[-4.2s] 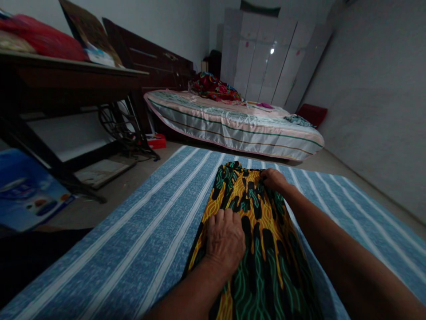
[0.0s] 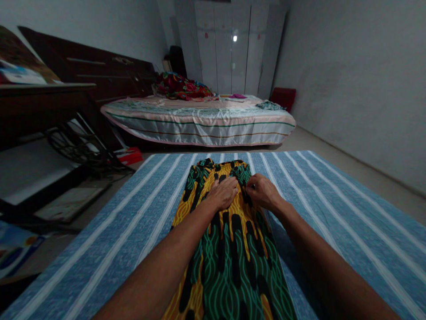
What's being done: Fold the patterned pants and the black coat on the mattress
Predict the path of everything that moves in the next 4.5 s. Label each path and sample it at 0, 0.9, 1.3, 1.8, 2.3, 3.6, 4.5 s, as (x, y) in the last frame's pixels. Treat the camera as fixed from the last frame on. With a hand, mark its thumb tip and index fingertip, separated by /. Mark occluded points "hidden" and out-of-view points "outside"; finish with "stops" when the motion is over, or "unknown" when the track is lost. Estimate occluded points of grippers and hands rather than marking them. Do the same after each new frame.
yellow, green and black patterned pants: (225, 247) (227, 249) (228, 248) (226, 248) (224, 246) (225, 259) (226, 273)
left hand: (237, 189)/(239, 183) (240, 190)/(240, 182) (241, 190)/(240, 183) (240, 190)/(241, 184) (243, 195)/(246, 190) (243, 208)/(244, 201) (213, 224)/(205, 220)
right hand: (248, 187)/(247, 190) (255, 211)/(255, 214) (257, 213)/(254, 215) (245, 218)/(241, 213) (246, 221)/(240, 216) (255, 253)/(248, 251) (251, 265)/(239, 247)

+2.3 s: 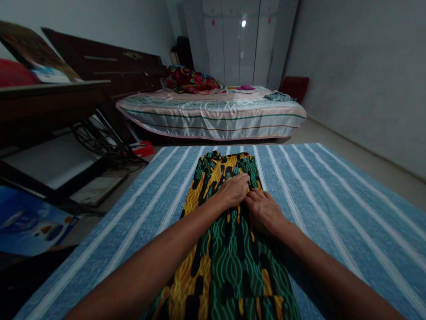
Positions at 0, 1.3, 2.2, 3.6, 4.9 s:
yellow, green and black patterned pants: (228, 229) (229, 239) (229, 251) (230, 254) (228, 241)
left hand: (247, 185)/(250, 180) (246, 196)/(248, 190) (218, 209)/(211, 205) (239, 226)/(231, 206) (254, 277)/(243, 243)
right hand: (249, 208)/(244, 203) (256, 235)/(250, 234) (252, 245)/(242, 230) (255, 242)/(251, 238) (256, 241)/(251, 240)

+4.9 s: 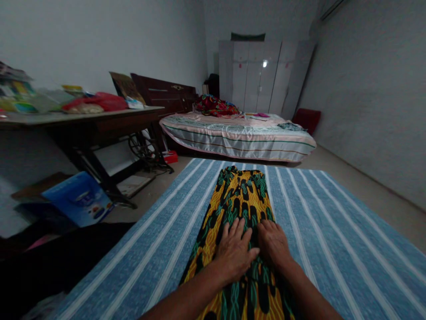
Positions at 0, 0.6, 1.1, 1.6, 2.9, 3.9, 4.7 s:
yellow, green and black patterned pants: (241, 228) (239, 234) (238, 239) (236, 239) (239, 246) (241, 246) (240, 250)
left hand: (258, 250)/(251, 231) (258, 255)/(251, 233) (258, 254)/(251, 231) (258, 254)/(250, 232) outside/(222, 288) outside outside
right hand: (261, 232)/(257, 231) (268, 250)/(263, 250) (278, 309)/(268, 294) (277, 316)/(267, 302) outside/(271, 313) outside outside

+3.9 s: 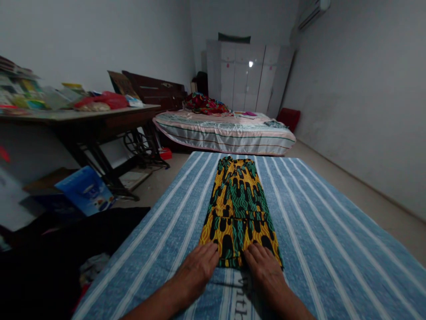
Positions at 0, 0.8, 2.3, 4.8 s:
left hand: (202, 268)/(222, 254) (211, 264)/(221, 256) (212, 258)/(224, 255) (207, 245)/(216, 247)
right hand: (251, 261)/(242, 253) (251, 262)/(243, 253) (253, 259)/(246, 258) (248, 248)/(238, 243)

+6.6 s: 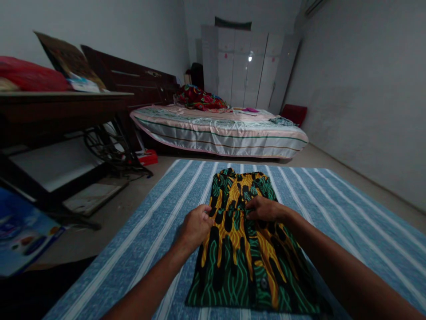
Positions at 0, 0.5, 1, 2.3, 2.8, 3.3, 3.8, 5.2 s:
yellow, green and black patterned pants: (245, 233) (244, 233) (246, 228) (248, 225) (248, 225) (249, 225) (249, 223) outside
left hand: (211, 221)/(213, 213) (210, 218)/(209, 212) (259, 251)/(259, 238) (261, 255)/(260, 229) (241, 296)/(252, 263) (213, 305)/(238, 271) (222, 281)/(234, 267) unknown
right hand: (250, 219)/(253, 218) (248, 217)/(252, 216) (246, 216)/(250, 217) (262, 241)/(255, 229) (285, 292)/(268, 265) (281, 280)/(265, 261) (285, 271)/(275, 266) unknown

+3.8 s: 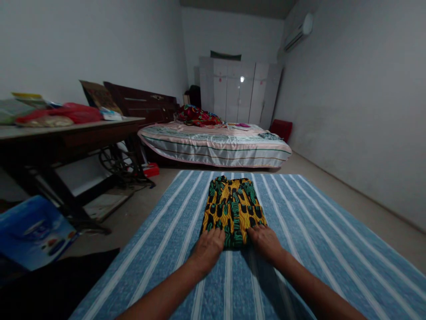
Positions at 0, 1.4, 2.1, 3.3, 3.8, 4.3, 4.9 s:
yellow, green and black patterned pants: (234, 210) (244, 310) (246, 318) (240, 290) (241, 285) (242, 280) (240, 263)
left hand: (216, 242)/(224, 237) outside outside unknown
right hand: (254, 236)/(250, 236) outside outside outside unknown

